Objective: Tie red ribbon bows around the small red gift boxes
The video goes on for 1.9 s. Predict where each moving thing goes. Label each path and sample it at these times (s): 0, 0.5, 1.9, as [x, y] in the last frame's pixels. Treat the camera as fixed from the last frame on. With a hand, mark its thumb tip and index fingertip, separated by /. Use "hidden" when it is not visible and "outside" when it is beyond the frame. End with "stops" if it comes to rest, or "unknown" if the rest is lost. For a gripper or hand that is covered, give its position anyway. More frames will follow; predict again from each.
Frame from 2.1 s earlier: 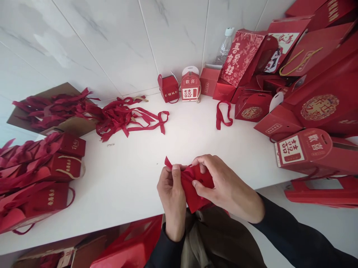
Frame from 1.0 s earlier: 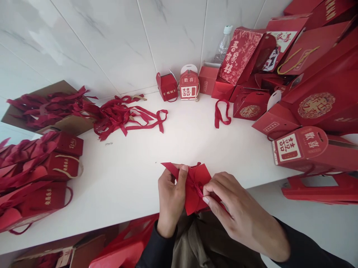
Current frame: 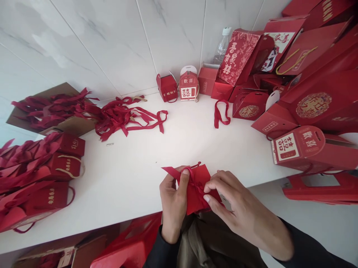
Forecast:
left hand: [187, 169]/[190, 170] [187, 169]/[190, 172] [183, 169]/[181, 154]
right hand: [209, 193]/[207, 197] [205, 196]/[207, 204] [213, 194]/[220, 196]

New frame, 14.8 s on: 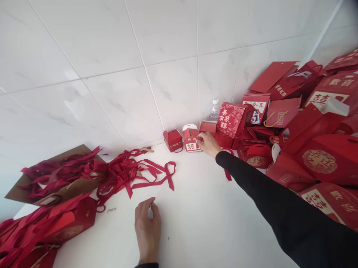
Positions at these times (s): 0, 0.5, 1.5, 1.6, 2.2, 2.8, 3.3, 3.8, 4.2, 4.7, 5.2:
red gift box with white label: [192, 139] [205, 219] [204, 231] [205, 231] [214, 255] [219, 257] [221, 254] [220, 267] [213, 263] stops
red satin ribbon: [228, 174] [228, 174] [257, 201] [259, 205] [250, 207] [254, 208] [253, 205] [257, 210] [252, 207] [249, 205] [245, 203]
left hand: [152, 205]/[155, 200] [186, 250]/[181, 221] [197, 228]/[186, 209] [196, 232]/[187, 215] outside/[209, 244] outside/[220, 251] [216, 248]/[223, 246] [198, 258]/[196, 247] outside/[179, 255] outside/[186, 260] outside/[190, 260]
right hand: [194, 141]/[196, 137] [232, 218]/[226, 218] [255, 234]/[251, 237] [261, 255]/[254, 260] [237, 255]/[229, 259] [232, 243]/[223, 232] [227, 242]/[208, 215] [212, 250]/[213, 253] [212, 258]/[216, 267] [206, 257]/outside [212, 253]/[219, 266]

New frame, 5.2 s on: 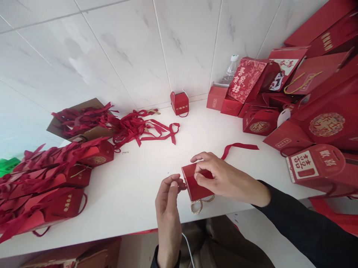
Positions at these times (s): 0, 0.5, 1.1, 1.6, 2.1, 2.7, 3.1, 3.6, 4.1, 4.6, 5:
red gift box with white label: [197, 182] [198, 183] [200, 180] [202, 179] [202, 177] [204, 178] [214, 181] [220, 184] stops
red satin ribbon: [232, 146] [231, 146] [178, 181] [194, 176] [199, 173] [204, 171] [213, 168] [210, 153] [202, 163] [201, 169] [215, 174]
left hand: [174, 181]/[180, 178] [178, 180]/[183, 182] [158, 180]/[160, 186] [135, 189]/[140, 195] [183, 178]/[185, 168] [190, 172]/[192, 169] [207, 172]/[210, 179] [213, 171]/[218, 177] [211, 161]/[218, 184] [216, 171]/[215, 171] [205, 166]/[208, 165]
right hand: [196, 175]/[200, 182] [194, 173]/[200, 184] [194, 183]/[190, 164] [231, 173]/[229, 172] [227, 170]/[224, 183] [238, 158]/[227, 160] [227, 158]/[219, 167] [208, 159]/[204, 168] [217, 162]/[203, 162] [220, 162]/[211, 168] [219, 167]/[212, 171]

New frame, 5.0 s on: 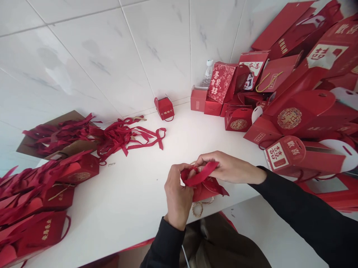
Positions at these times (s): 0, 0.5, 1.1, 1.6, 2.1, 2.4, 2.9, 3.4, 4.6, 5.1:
red gift box with white label: [204, 185] [204, 183] [208, 178] [206, 189] [208, 186] [206, 182] [206, 182] [208, 180] [208, 182] [210, 186]
red satin ribbon: [199, 176] [202, 180] [200, 179] [202, 183] [202, 195] [197, 181] [200, 178] [206, 172] [204, 177] [207, 181]
left hand: [189, 170]/[192, 168] [189, 172]/[193, 174] [196, 181]/[198, 183] [185, 184]/[188, 188] [187, 187]/[190, 190] [184, 184]/[181, 187] [163, 177]/[173, 177] [185, 160]/[190, 157] [186, 186]/[188, 194] [186, 183]/[191, 195]
right hand: [201, 170]/[196, 174] [200, 153]/[200, 156] [219, 156]/[232, 162] [219, 166]/[232, 173] [212, 194]/[208, 170] [214, 179]/[210, 165] [227, 169]/[224, 169] [236, 147]/[229, 138] [231, 168]/[223, 169] [237, 158]/[229, 173]

